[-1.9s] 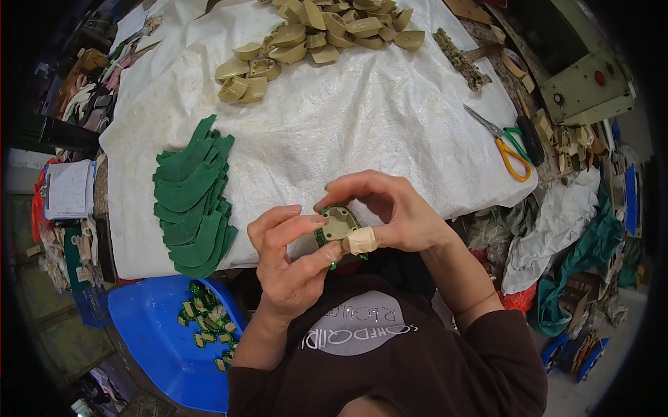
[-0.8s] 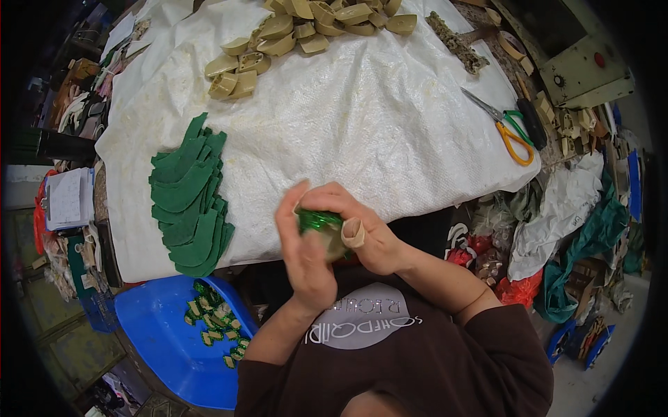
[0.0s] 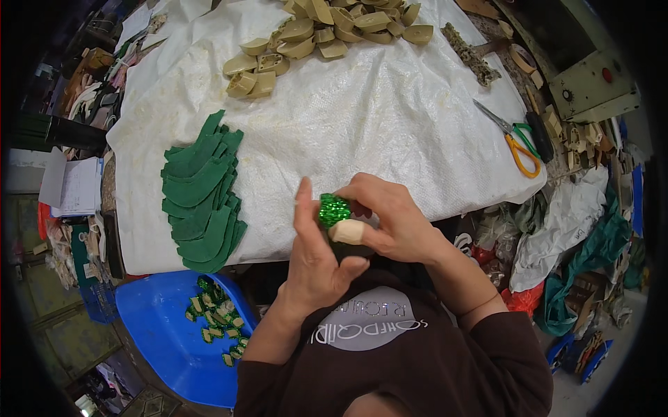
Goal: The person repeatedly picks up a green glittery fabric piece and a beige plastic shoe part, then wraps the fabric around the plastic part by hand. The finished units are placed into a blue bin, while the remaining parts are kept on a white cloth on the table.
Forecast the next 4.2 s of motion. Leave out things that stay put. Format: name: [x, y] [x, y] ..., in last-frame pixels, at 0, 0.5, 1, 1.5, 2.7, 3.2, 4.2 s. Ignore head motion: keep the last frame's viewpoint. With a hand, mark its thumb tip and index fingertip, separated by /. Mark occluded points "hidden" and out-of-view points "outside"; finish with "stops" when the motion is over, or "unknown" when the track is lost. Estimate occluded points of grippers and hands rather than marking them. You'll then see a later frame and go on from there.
beige plastic shoe heel: [348, 246] [344, 235] [344, 232] [338, 225] hidden hidden hidden
green glittery fabric piece: [333, 210] [339, 250] [353, 244] [332, 204] hidden hidden hidden
green glittery fabric piece: [195, 155] [195, 155] [195, 155] [195, 155] [195, 155] [272, 159] [305, 195]
beige plastic shoe heel: [419, 34] [419, 34] [419, 34] [419, 34] [419, 34] [419, 34] [440, 36]
left hand: [369, 245]/[313, 179] [340, 247]/[337, 202] [357, 232]/[331, 214] [353, 217]/[325, 213] [196, 275]/[179, 260] [216, 252]/[201, 214] [299, 190]/[310, 169]
right hand: [341, 235]/[338, 194] [351, 214]/[351, 213] [358, 204]/[337, 205] [352, 202]/[331, 192] [236, 224]/[225, 220] [317, 177]/[307, 166] [437, 37]/[446, 34]

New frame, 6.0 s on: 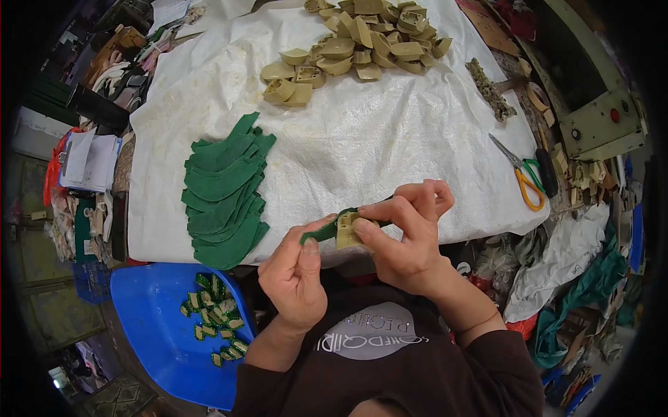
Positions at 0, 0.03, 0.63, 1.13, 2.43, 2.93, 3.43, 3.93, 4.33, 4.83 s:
green glittery fabric piece: [326, 230] [327, 231] [348, 230] [346, 237] [364, 225] [364, 236] [361, 229] [368, 228] [364, 228] [351, 228]
beige plastic shoe heel: [348, 230] [348, 231] [363, 226] [361, 250] [362, 234] [368, 244] [365, 231] [380, 236] [392, 222] [376, 246]
left hand: [310, 241]/[322, 219] [311, 241]/[325, 223] [349, 239]/[343, 218] [358, 247]/[355, 250] [347, 253]/[353, 248] [357, 259]/[357, 257] [361, 241]/[350, 233] [368, 241]/[360, 233] [347, 274]/[348, 218] [345, 241]/[341, 203]
right hand: [374, 239]/[357, 222] [374, 240]/[354, 223] [377, 235]/[359, 219] [369, 258]/[354, 245] [388, 246]/[366, 228] [368, 257]/[354, 215] [371, 231]/[366, 220] [380, 257]/[378, 228] [377, 254]/[382, 189] [370, 252]/[361, 213]

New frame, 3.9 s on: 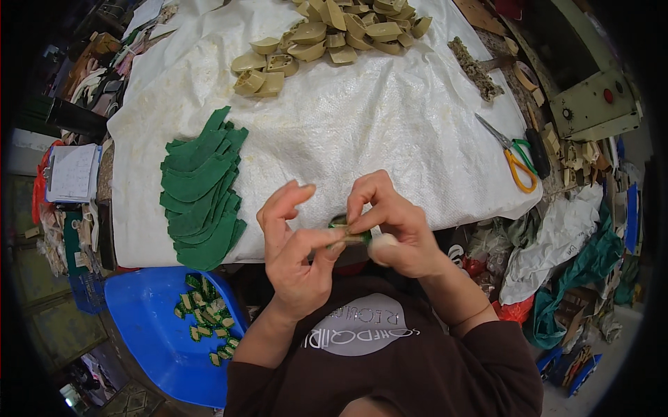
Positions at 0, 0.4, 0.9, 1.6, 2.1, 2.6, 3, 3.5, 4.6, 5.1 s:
green glittery fabric piece: [340, 221] [335, 222] [325, 222] [320, 221] [316, 210] [353, 221] [335, 256] [350, 251] [335, 241] [191, 289]
beige plastic shoe heel: [348, 232] [353, 216] [339, 243] [333, 246] [329, 231] [337, 222] [343, 242] [343, 236] [334, 224] [194, 301]
left hand: [344, 234]/[334, 227] [321, 272]/[319, 212] [320, 235]/[316, 194] [306, 232]/[295, 185] [274, 231]/[298, 182] [357, 246]/[328, 201] [340, 251]/[335, 211] [353, 239]/[326, 219] [339, 226]/[329, 193] [203, 296]/[177, 292]
right hand: [358, 251]/[353, 220] [355, 247]/[354, 178] [347, 246]/[335, 205] [349, 238]/[314, 211] [353, 224]/[320, 196] [348, 240]/[341, 197] [351, 214]/[349, 219] [360, 206]/[334, 208] [343, 215]/[330, 187] [246, 199]/[230, 182]

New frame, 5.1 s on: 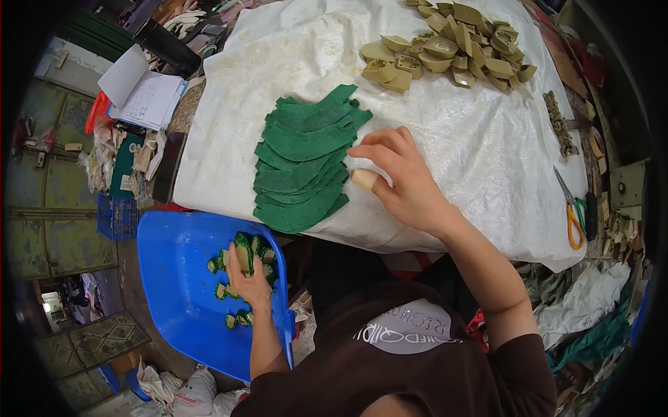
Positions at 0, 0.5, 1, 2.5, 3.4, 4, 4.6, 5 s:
green glittery fabric piece: [244, 246] [289, 260] [335, 271] hidden hidden hidden hidden hidden
beige plastic shoe heel: [243, 259] [278, 257] [328, 260] hidden hidden hidden hidden hidden
green glittery fabric piece: [308, 144] [308, 144] [308, 144] [359, 150] [395, 179] [388, 175] stops
beige plastic shoe heel: [500, 83] [500, 83] [500, 83] [500, 83] [495, 81] [487, 130] [533, 138] [507, 144]
left hand: [255, 256]/[230, 244] [292, 258]/[261, 232] [338, 264]/[322, 224] [355, 190]/[361, 162] [387, 181]/[400, 169] [378, 177]/[397, 161] stops
right hand: [361, 176]/[352, 155] [305, 218]/[302, 208] [333, 240]/[334, 235] [411, 165]/[406, 154] [505, 98]/[503, 80] [497, 147]/[493, 127] [535, 150]/[543, 131] [516, 163]/[513, 138]

